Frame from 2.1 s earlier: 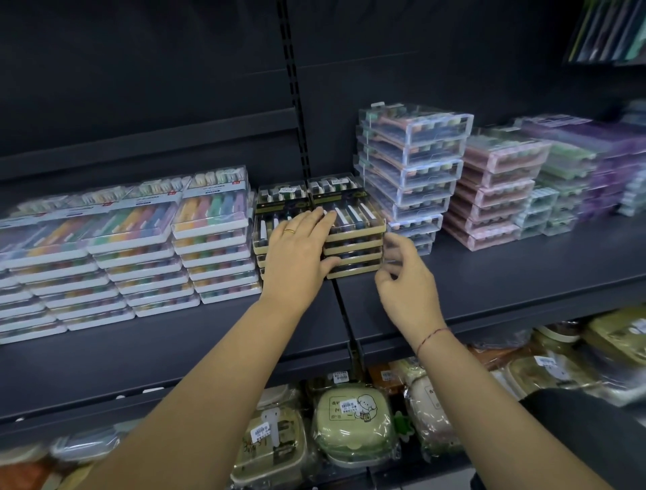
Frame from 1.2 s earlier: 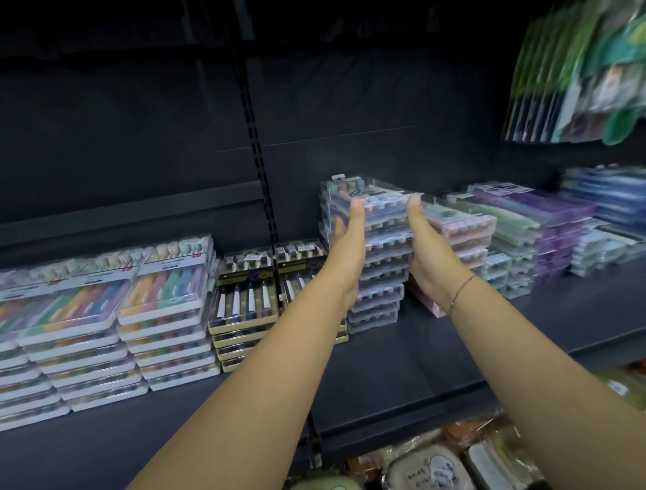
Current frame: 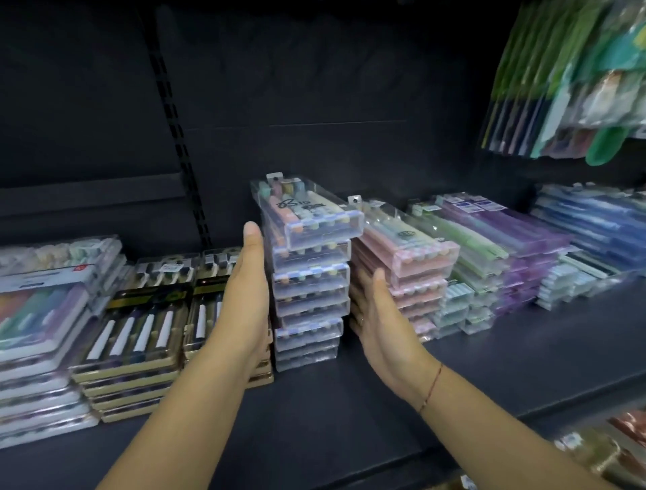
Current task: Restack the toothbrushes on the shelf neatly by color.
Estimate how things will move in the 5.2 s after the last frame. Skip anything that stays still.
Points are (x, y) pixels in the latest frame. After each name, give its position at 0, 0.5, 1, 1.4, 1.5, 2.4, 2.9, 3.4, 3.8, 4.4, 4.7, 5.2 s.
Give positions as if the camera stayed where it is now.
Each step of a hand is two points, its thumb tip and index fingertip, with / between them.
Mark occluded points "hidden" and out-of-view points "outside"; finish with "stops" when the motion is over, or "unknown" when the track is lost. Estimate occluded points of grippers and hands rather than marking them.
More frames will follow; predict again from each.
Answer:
stack of clear blue toothbrush packs: (308, 236) (308, 236) (308, 236) (308, 236) (308, 236) (360, 221) (400, 259) (384, 310) (374, 307) (365, 297) (362, 297) (357, 293)
stack of clear blue toothbrush packs: (308, 327) (308, 327) (308, 327) (308, 327) (308, 327) (308, 327) (308, 327) (308, 327) (307, 296) (304, 301) stops
stack of pink toothbrush packs: (407, 267) (399, 270) (420, 265) (435, 264) (435, 264) (444, 265) stops
left hand: (257, 228)/(305, 246) (238, 231)/(264, 243) (237, 229)/(263, 243) (240, 229)/(268, 244) (240, 226)/(269, 244) (333, 179)/(357, 198) (375, 223)/(377, 232) (366, 274)/(354, 238) (352, 353)/(307, 274) (316, 328)/(277, 286) (307, 343)/(280, 278) (302, 344)/(285, 264)
right hand: (369, 270)/(346, 264) (352, 269)/(347, 263) (372, 264)/(368, 260) (388, 261)/(381, 256) (388, 260)/(381, 255) (395, 175)/(343, 192) (428, 215)/(385, 226) (408, 280)/(370, 286) (374, 368)/(387, 284) (358, 334)/(385, 265) (369, 315)/(373, 265) (355, 334)/(364, 271)

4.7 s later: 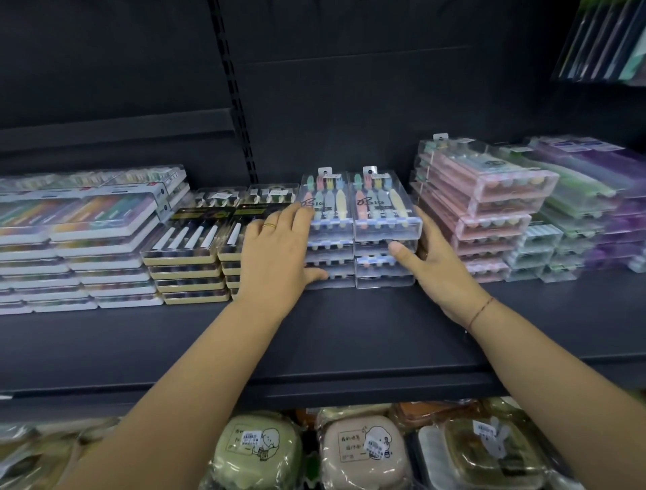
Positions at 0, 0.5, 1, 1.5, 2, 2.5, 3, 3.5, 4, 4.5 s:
left hand: (329, 269)/(308, 206) (325, 271)/(313, 192) (330, 270)/(316, 189) (331, 266)/(316, 191) (334, 259)/(315, 190) (340, 266)/(316, 189) (326, 274)/(309, 239) (316, 239)/(296, 202) (315, 240)/(295, 203) (313, 247)/(296, 202)
right hand: (388, 246)/(403, 203) (374, 266)/(395, 210) (378, 264)/(397, 218) (375, 272)/(400, 225) (382, 280)/(400, 237) (377, 271)/(406, 233) (383, 276)/(417, 239) (317, 300)/(348, 257) (319, 287)/(353, 246) (325, 293)/(358, 257)

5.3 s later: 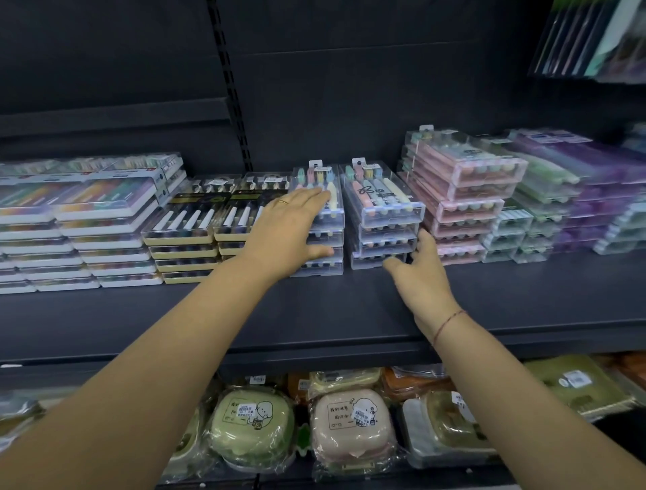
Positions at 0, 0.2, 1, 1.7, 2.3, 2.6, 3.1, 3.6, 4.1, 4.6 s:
left hand: (334, 246)/(328, 185) (344, 240)/(332, 181) (360, 237)/(360, 184) (361, 257)/(356, 185) (361, 236)/(355, 182) (360, 231)/(358, 182) (378, 218)/(364, 178) (418, 207)/(398, 169) (431, 207)/(409, 172) (470, 161)/(452, 146)
right hand: (383, 254)/(415, 224) (381, 250)/(401, 224) (406, 176)/(367, 198) (405, 186)/(363, 205) (405, 183)/(369, 195) (378, 225)/(398, 187) (461, 199)/(463, 199) (522, 160)/(516, 166) (466, 262)/(476, 239) (446, 261)/(461, 239)

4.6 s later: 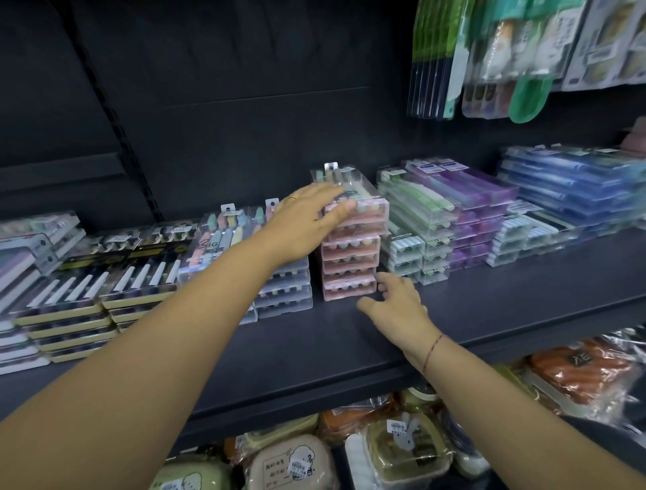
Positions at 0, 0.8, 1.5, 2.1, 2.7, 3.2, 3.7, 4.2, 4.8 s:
stack of pink toothbrush packs: (349, 234) (336, 235) (337, 236) (338, 237) (334, 237) stops
left hand: (350, 203)/(344, 185) (318, 235)/(309, 214) (323, 250)/(311, 214) (322, 267)/(306, 222) (322, 250)/(295, 194) (315, 252)/(305, 198) (324, 240)/(302, 189) (317, 237)/(307, 196) (304, 273)/(286, 228)
right hand: (357, 293)/(372, 269) (368, 219)/(342, 223) (374, 252)/(345, 247) (364, 264)/(346, 240) (353, 244)/(362, 210) (356, 245)/(350, 212) (352, 234)/(365, 196) (354, 230)/(355, 197) (343, 281)/(344, 251)

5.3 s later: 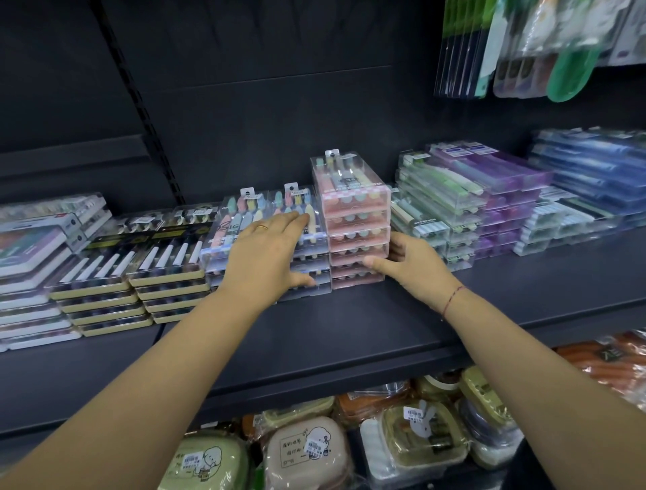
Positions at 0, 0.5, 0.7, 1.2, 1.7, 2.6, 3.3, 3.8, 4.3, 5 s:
left hand: (316, 279)/(306, 209) (315, 280)/(307, 209) (308, 291)/(297, 215) (311, 288)/(298, 220) (334, 267)/(307, 214) (368, 271)/(347, 238) (472, 253)/(423, 211) (464, 250)/(426, 210) (452, 255)/(422, 214) (348, 173)/(333, 152)
right hand: (362, 260)/(362, 237) (359, 260)/(361, 238) (351, 280)/(360, 239) (358, 278)/(362, 247) (361, 261)/(362, 248) (413, 244)/(421, 232) (451, 215)/(467, 189) (455, 202)/(482, 185) (440, 274)/(440, 244) (420, 247)/(423, 240)

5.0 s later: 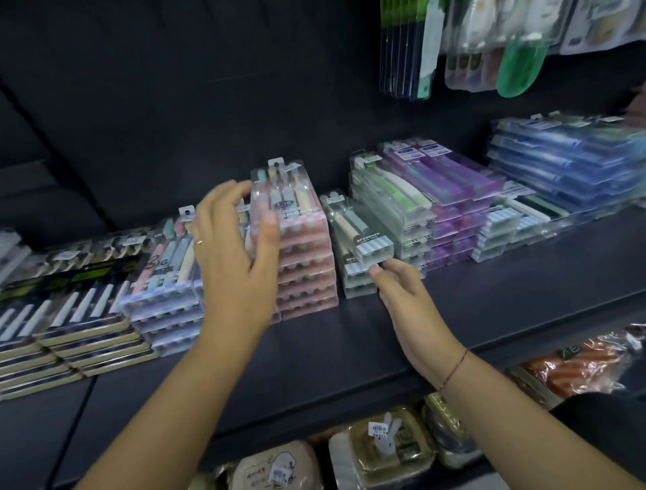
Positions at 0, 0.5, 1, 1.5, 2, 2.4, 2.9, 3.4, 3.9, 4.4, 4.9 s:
short stack of gray-green toothbrush packs: (358, 243) (345, 246) (347, 252) (345, 249) (341, 228) stops
tall stack of light green toothbrush packs: (394, 209) (394, 209) (394, 209) (394, 209) (394, 209) (385, 216) (370, 216) stops
left hand: (268, 209)/(254, 181) (286, 212)/(285, 191) (285, 211)/(285, 192) (286, 209)/(285, 192) (428, 284)/(401, 232) (412, 295)/(376, 251) (400, 308)/(367, 263) (413, 281)/(360, 229) (411, 255)/(360, 219) stops
right hand: (368, 269)/(375, 256) (361, 222)/(347, 228) (353, 222)/(340, 228) (353, 217)/(341, 229) (429, 269)/(432, 246) (411, 247)/(408, 237) (409, 202)/(373, 219) (399, 177)/(375, 190) (394, 190)/(369, 207) (394, 194)/(370, 206) (401, 200)/(371, 223)

